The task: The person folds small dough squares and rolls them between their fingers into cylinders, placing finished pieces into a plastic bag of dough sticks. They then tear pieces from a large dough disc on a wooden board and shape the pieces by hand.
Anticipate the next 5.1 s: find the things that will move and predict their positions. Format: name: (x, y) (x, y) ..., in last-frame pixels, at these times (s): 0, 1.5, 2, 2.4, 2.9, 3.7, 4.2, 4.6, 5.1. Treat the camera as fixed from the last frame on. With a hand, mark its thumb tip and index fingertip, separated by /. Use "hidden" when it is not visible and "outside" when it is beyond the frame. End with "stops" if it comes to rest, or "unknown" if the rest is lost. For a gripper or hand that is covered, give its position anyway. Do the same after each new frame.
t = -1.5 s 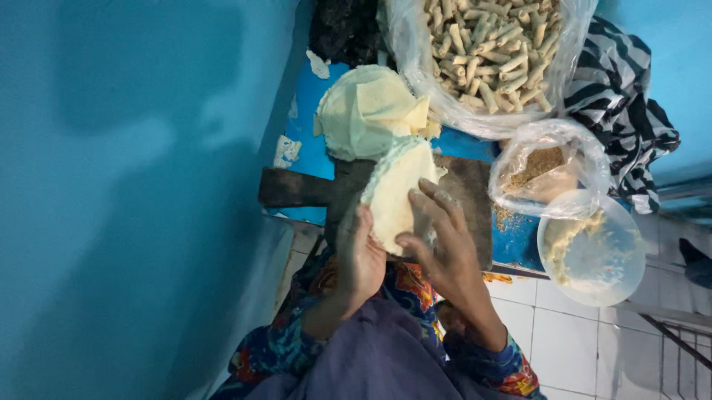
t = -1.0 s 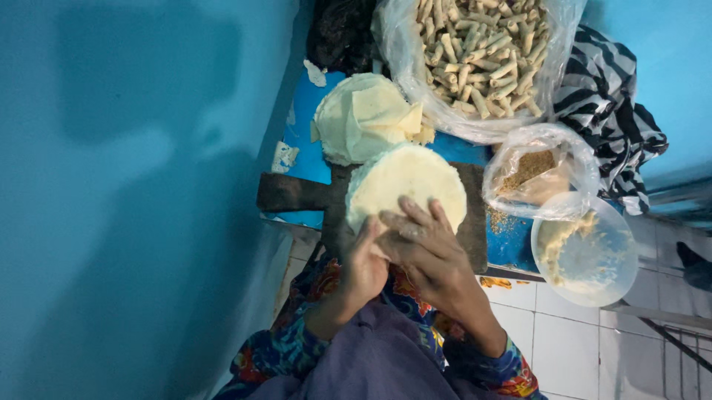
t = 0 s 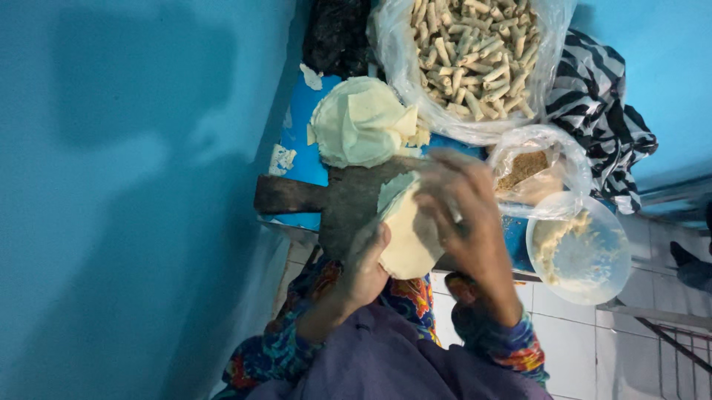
stack of round dough wrappers: (409, 228) (417, 216) (428, 220) (416, 198) (417, 204) (406, 203) (397, 196) (393, 206) (388, 211)
thin round dough wrapper: hidden hidden hidden hidden hidden (424, 220) (420, 201) (434, 205) (438, 213)
left hand: (381, 229)/(408, 212) (373, 227)/(396, 205) (424, 247)/(429, 232) (421, 247)/(416, 236) (420, 255)/(426, 232) (396, 241)/(397, 222) (389, 214)/(401, 198) (375, 216)/(386, 199) (360, 221)/(376, 202)
right hand: (425, 208)/(424, 193) (451, 201)/(474, 171) (448, 202)/(461, 173) (415, 242)/(419, 231) (428, 232)/(424, 227) (424, 216)/(428, 206) (410, 201)/(424, 188) (458, 184)/(459, 183) (439, 195)/(447, 194)

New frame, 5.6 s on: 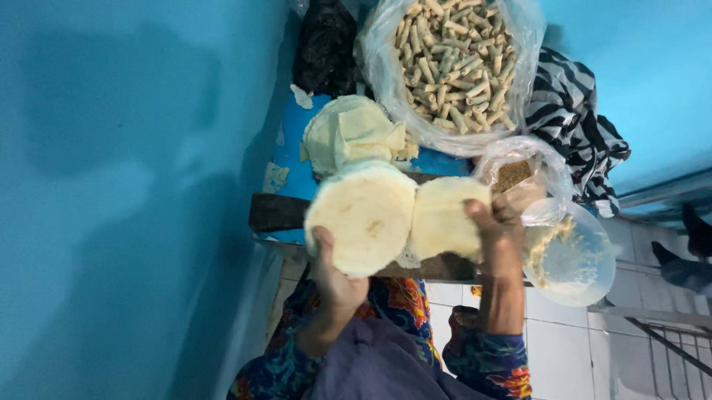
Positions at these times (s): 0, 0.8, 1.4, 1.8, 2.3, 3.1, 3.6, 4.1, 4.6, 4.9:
stack of round dough wrappers: (362, 219) (285, 212) (293, 209) (299, 210) (310, 211) (406, 221) (410, 220) (413, 221) stops
thin round dough wrapper: (451, 218) (391, 224) (396, 225) (397, 226) (397, 223) (392, 223) stops
left hand: (317, 233)/(331, 205) (240, 238)/(253, 203) (249, 232)/(262, 196) (255, 232)/(269, 198) (272, 227)/(285, 198) (366, 239)/(405, 226) (385, 248)/(398, 231) (377, 237)/(409, 224) (381, 239)/(409, 228) (400, 252)/(410, 243)
right hand: (471, 204)/(469, 197) (421, 204)/(420, 206) (435, 204)/(435, 211) (430, 207)/(432, 211) (438, 239)/(437, 215) (403, 264)/(407, 252) (403, 260)/(408, 251) (409, 269)/(411, 264) (416, 266)/(417, 258) (416, 256)/(419, 251)

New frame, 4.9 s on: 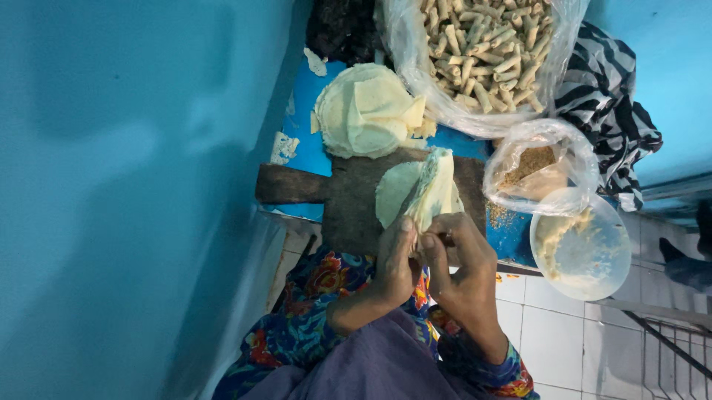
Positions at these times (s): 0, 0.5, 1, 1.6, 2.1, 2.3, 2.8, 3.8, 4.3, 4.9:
stack of round dough wrappers: (432, 200) (438, 202) (439, 205) (421, 208) (413, 211) (408, 213) (360, 188) (324, 178) (335, 179) (336, 179)
thin round dough wrapper: hidden hidden hidden (443, 220) (458, 210) (449, 213) (501, 213) (417, 204) stops
left hand: (409, 231)/(420, 223) (426, 245)/(423, 229) (416, 241)/(424, 223) (411, 226)/(428, 208) (392, 219)/(411, 207) (389, 220)/(408, 206) (310, 206)/(325, 175) (272, 197)/(291, 166) (285, 196)/(301, 166) (287, 196)/(305, 166)
right hand: (428, 236)/(432, 231) (435, 233)/(441, 227) (440, 233)/(442, 229) (461, 209)/(459, 201) (471, 191)/(478, 189) (444, 199)/(457, 191) (521, 192)/(518, 186) (448, 191)/(452, 182) (405, 232)/(410, 225) (400, 226)/(403, 226)

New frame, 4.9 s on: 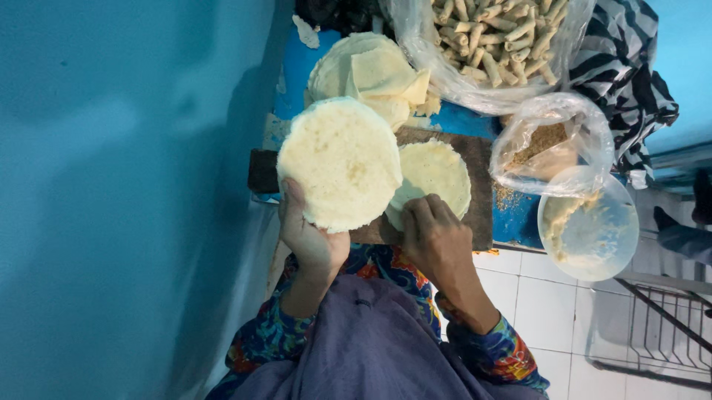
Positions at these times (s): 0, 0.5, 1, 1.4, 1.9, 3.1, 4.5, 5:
stack of round dough wrappers: (339, 164) (336, 164) (415, 181) (430, 187) (426, 188) stops
thin round dough wrapper: (428, 186) (427, 186) (416, 179) (408, 173) stops
left hand: (287, 185)/(304, 150) (285, 184)/(301, 150) (359, 195)/(402, 177) (425, 215)/(430, 194) (415, 206)/(421, 185) (419, 223)/(415, 186) (430, 234)/(412, 176) (426, 232)/(403, 177)
right hand: (408, 212)/(410, 212) (415, 213)/(420, 204) (406, 235)/(416, 215) (450, 212)/(449, 206) (445, 215)/(447, 202) (441, 232)/(436, 226) (446, 229)/(437, 216) (440, 231)/(450, 203)

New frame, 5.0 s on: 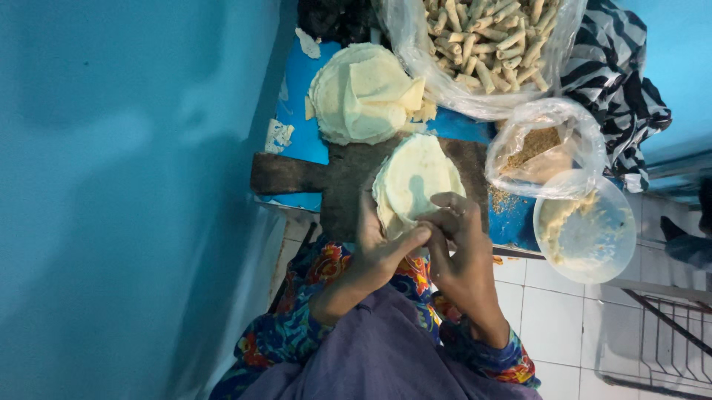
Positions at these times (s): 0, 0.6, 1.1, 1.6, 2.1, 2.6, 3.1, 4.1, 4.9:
stack of round dough wrappers: (415, 191) (414, 193) (420, 194) (421, 196) (407, 202) (403, 201) (398, 209) (299, 167) (312, 170)
thin round dough wrapper: hidden hidden hidden hidden (427, 198) (432, 198) (438, 203) (428, 183) (417, 191)
left hand: (416, 229)/(395, 176) (404, 228)/(387, 171) (410, 228)/(393, 171) (405, 229)/(392, 179) (400, 212)/(383, 175) (394, 213)/(383, 180) (389, 218)/(377, 187) (270, 195)/(251, 168) (286, 191)/(268, 161)
right hand: (430, 227)/(439, 200) (435, 218)/(448, 196) (431, 228)/(442, 201) (424, 221)/(429, 209) (443, 206)/(443, 201) (424, 206)/(442, 184) (433, 194)/(441, 180) (461, 174)/(456, 157) (455, 191)/(463, 175)

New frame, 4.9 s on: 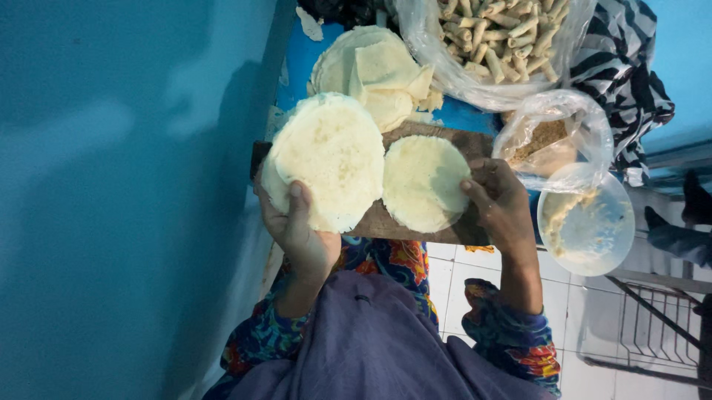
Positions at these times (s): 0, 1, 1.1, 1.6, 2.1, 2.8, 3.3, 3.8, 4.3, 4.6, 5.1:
stack of round dough wrappers: (324, 162) (337, 163) (336, 163) (339, 164) (356, 168) (406, 174) (388, 190) (374, 183) (303, 170) (306, 172) (316, 170)
thin round dough wrapper: hidden hidden hidden hidden hidden hidden (438, 186) (468, 186) (494, 196) (416, 183) (427, 183)
left hand: (298, 184)/(276, 152) (314, 182)/(294, 150) (313, 182)/(294, 149) (316, 180)/(297, 151) (331, 183)/(325, 156) (382, 205)/(386, 159) (383, 197)/(390, 175) (355, 191)/(359, 169) (281, 186)/(277, 156) (282, 183)/(279, 155) (294, 182)/(291, 153)
right hand: (464, 183)/(472, 167) (435, 227)/(435, 217) (435, 226)/(435, 217) (439, 224)/(436, 216) (440, 210)/(439, 199) (416, 211)/(428, 193) (451, 173)/(455, 166) (513, 165)/(514, 168) (523, 167)/(512, 163) (461, 160)/(454, 160) (467, 165)/(464, 163)

